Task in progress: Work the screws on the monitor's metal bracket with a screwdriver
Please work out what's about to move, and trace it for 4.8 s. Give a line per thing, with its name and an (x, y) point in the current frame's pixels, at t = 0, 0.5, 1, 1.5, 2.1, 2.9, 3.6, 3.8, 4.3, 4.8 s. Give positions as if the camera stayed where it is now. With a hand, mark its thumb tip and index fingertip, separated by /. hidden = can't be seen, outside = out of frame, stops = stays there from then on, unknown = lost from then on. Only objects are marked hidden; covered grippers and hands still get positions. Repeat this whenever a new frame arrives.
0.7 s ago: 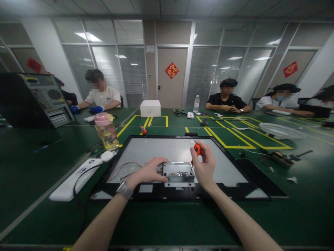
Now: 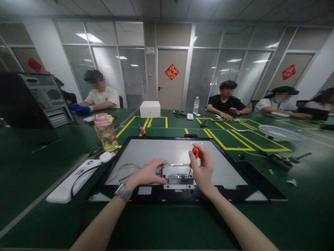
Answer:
right hand: (191, 153)/(192, 146) (191, 149)/(188, 148) (192, 148)/(189, 148) (194, 147)/(189, 146) (194, 147)/(187, 143) (190, 149)/(185, 146) stops

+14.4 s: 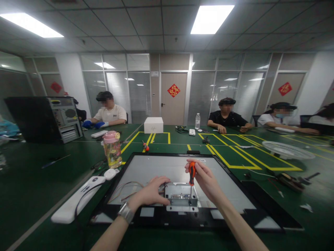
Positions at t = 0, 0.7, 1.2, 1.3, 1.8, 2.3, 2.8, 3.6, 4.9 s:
right hand: (195, 164)/(188, 161) (194, 166)/(189, 162) (194, 165)/(189, 162) (191, 167)/(189, 165) (193, 165)/(190, 162) (198, 163)/(191, 159) (197, 163)/(190, 160) (195, 164)/(190, 161) (193, 169)/(192, 168)

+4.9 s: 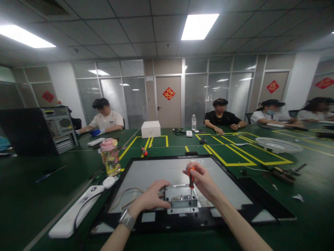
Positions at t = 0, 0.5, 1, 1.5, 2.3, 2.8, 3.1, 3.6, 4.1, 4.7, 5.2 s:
right hand: (190, 170)/(190, 169) (190, 169)/(188, 168) (190, 170)/(188, 170) (189, 171)/(188, 171) (190, 168)/(185, 165) (192, 166)/(192, 166) (193, 165)/(190, 165) (193, 166)/(190, 164) (194, 165)/(191, 166) (191, 168)/(190, 168) (189, 167)/(186, 163)

